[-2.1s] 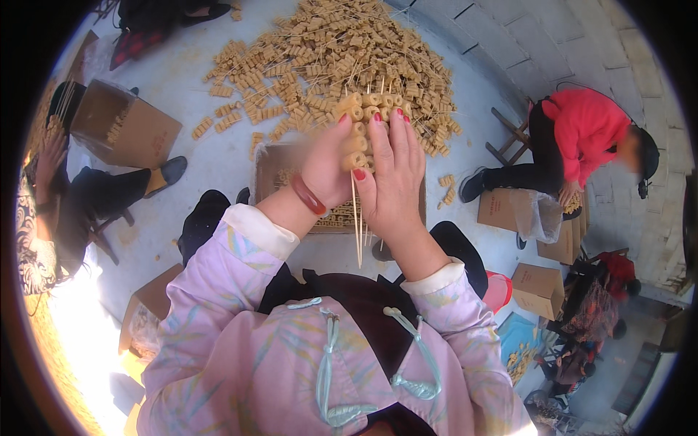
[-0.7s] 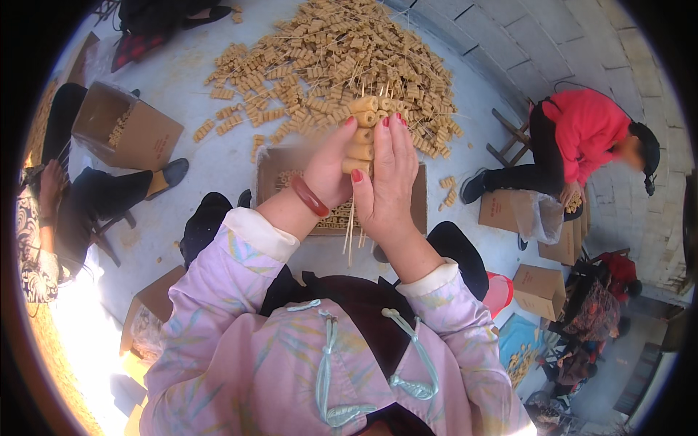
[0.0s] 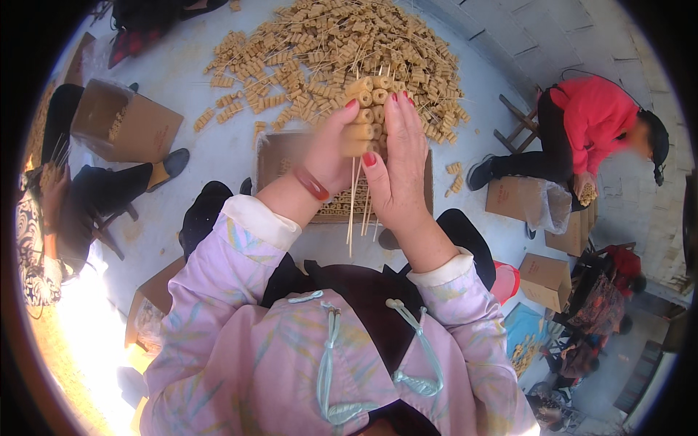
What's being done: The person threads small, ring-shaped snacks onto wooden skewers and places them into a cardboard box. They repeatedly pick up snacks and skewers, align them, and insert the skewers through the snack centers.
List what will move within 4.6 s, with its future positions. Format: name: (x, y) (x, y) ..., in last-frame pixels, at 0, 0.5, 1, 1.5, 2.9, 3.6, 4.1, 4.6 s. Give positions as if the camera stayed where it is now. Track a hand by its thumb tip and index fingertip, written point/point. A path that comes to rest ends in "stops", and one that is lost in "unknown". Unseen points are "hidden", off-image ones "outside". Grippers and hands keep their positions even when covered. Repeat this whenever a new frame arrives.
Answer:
bundle of snack skewers: (368, 117) (381, 169) (374, 201) (373, 202) (371, 206) (370, 210) (375, 205) (378, 201)
left hand: (352, 103)/(380, 99) (385, 176)/(387, 149) (369, 215)/(374, 186) (362, 219)/(374, 189) (354, 208)/(357, 205) (357, 217)/(364, 208) (366, 213)/(371, 183) (362, 201)/(371, 185)
right hand: (366, 154)/(392, 99) (482, 186)/(475, 166) (487, 200)/(473, 183) (481, 200)/(466, 184) (478, 200)/(460, 184) (477, 200)/(459, 183) (481, 197)/(464, 184) (482, 194)/(462, 186)

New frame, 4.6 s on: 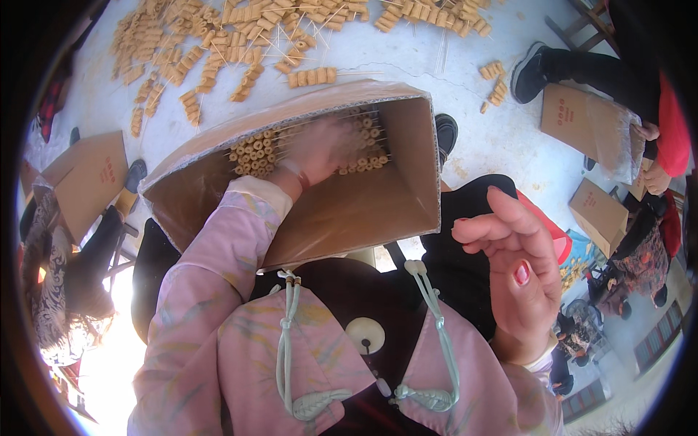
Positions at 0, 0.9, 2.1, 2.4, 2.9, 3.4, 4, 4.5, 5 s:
left hand: (342, 153)/(350, 128) (331, 157)/(327, 151) (339, 155)/(349, 145) (342, 154)/(351, 142) (337, 160)/(341, 150) (342, 154)/(343, 139) (349, 143)/(348, 131) (345, 155)/(340, 134) (314, 234)/(324, 199)
right hand: (523, 270)/(491, 190) (514, 276)/(482, 191) (443, 245)/(436, 183) (382, 185)/(379, 174) (369, 131)/(363, 119) (374, 130)/(369, 116) (359, 151)/(362, 130) (347, 154)/(348, 133) (475, 88)/(447, 75)

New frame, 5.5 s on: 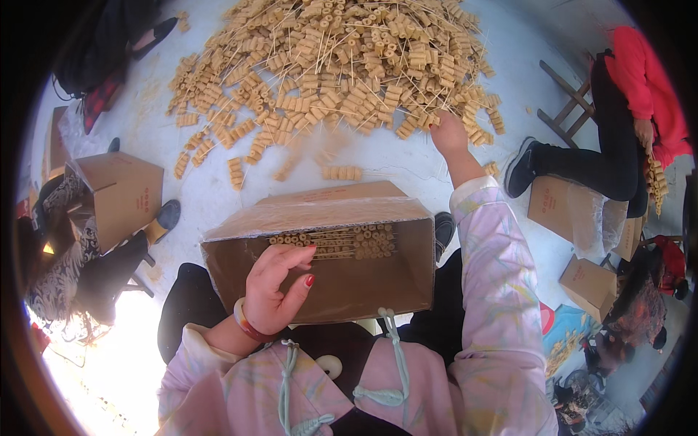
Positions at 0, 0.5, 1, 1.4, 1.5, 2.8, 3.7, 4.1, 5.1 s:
bundle of snack skewers: hidden hidden hidden (440, 131) (442, 129) (290, 221) (261, 220) (238, 214) (245, 216)
left hand: (306, 277)/(312, 248) (311, 276)/(320, 250) (312, 276)/(320, 249) (310, 273)/(317, 247) (310, 274)/(318, 248) (270, 254)/(284, 206) (240, 227)/(269, 196) (223, 213)/(246, 188) (238, 215)/(251, 194)
right hand: (434, 124)/(438, 115) (422, 173)/(421, 172) (439, 173)/(439, 174) (436, 160)/(440, 166) (437, 160)/(441, 167) (348, 294)/(340, 287) (321, 291)/(320, 264) (396, 196)/(390, 163) (395, 146)/(401, 145)

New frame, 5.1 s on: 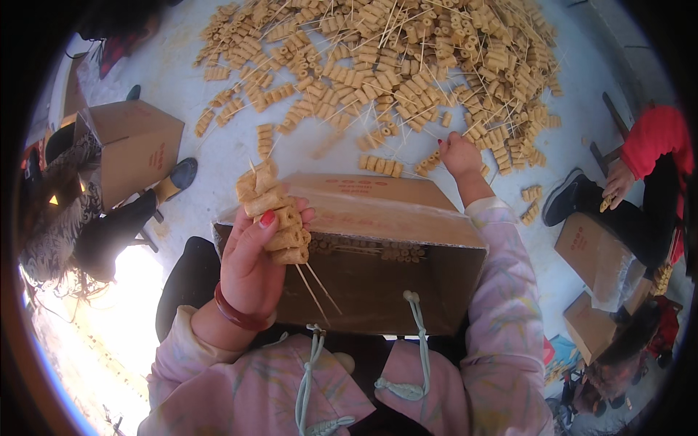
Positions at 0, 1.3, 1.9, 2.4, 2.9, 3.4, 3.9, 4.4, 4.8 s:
bundle of snack skewers: (273, 215) (283, 232) (330, 277) (339, 285) (328, 268) (328, 329) (337, 341) (345, 341) (321, 353)
pair of snack skewers: hidden (487, 131) (410, 434) (314, 388) (328, 414) (315, 391) (339, 351) hidden hidden
left hand: (264, 216)/(282, 184) (274, 232)/(297, 200) (323, 275)/(346, 249) (304, 265)/(362, 256) (325, 293)/(351, 239) (345, 304)/(385, 260) (321, 298)/(397, 291) (311, 340)/(370, 322) (308, 337)/(359, 317)
right hand: (444, 144)/(451, 144) (481, 148)/(484, 148) outside (330, 401)/(295, 396) (341, 421)/(306, 415) (334, 404)/(305, 401) (339, 400)/(326, 392) (370, 364)/(396, 341) (331, 391)/(349, 367)

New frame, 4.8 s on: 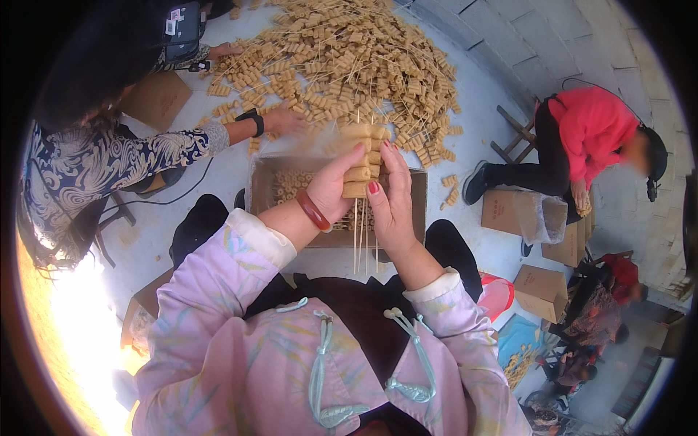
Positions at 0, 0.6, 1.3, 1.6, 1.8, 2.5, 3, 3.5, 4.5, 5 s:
bundle of snack skewers: (362, 159) (352, 157) (325, 132) (319, 127) (322, 130) (353, 134) (355, 136) (358, 135) (356, 136) (355, 127)
single snack skewer: hidden hidden (403, 140) (405, 139) (406, 137) (400, 140) (393, 143) (385, 133) (381, 132) hidden
left hand: (357, 146)/(377, 141) (339, 133)/(366, 136) (307, 107)/(325, 114) (298, 99)/(315, 113) (299, 105)/(322, 114) (324, 107)/(365, 115) (325, 110)/(366, 115) (327, 108)/(370, 113) (330, 111)/(367, 114) (338, 103)/(371, 106)
right hand: (371, 184)/(382, 149) (343, 187)/(376, 140) (402, 146)/(397, 140) (396, 151)/(394, 150) (399, 154)/(397, 153) (405, 137)/(408, 131) (392, 141)/(403, 134) (375, 147)/(398, 126) (345, 174)/(391, 132) (389, 180)/(413, 149)

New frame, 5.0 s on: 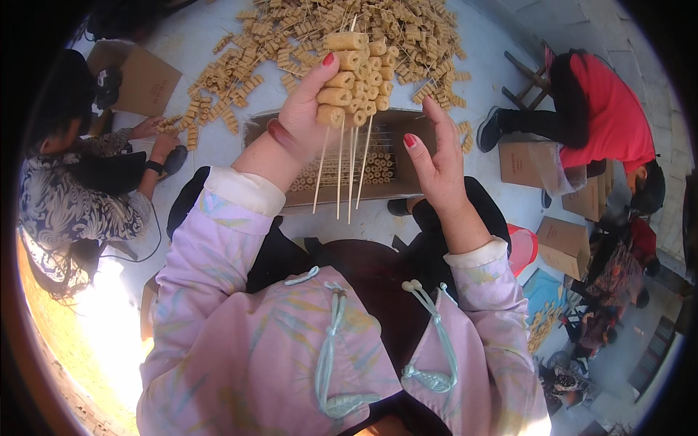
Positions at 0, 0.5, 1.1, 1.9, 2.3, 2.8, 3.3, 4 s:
bundle of snack skewers: (356, 81) (370, 161) (382, 155) (380, 161) (382, 158) (376, 152) (369, 161) (374, 167)
left hand: (328, 55)/(372, 54) (383, 174)/(382, 140) (373, 158)/(392, 130) (372, 164)/(382, 141) (373, 158)/(383, 134) (356, 158)/(372, 135) (351, 155)/(365, 141) (365, 154)/(366, 151)
right hand: (405, 140)/(430, 101) (384, 217)/(387, 199) (386, 230)/(383, 198) (390, 225)/(388, 195) (396, 199)/(398, 173) (388, 151)/(393, 135) (381, 153)/(386, 140) (385, 171)/(385, 165)

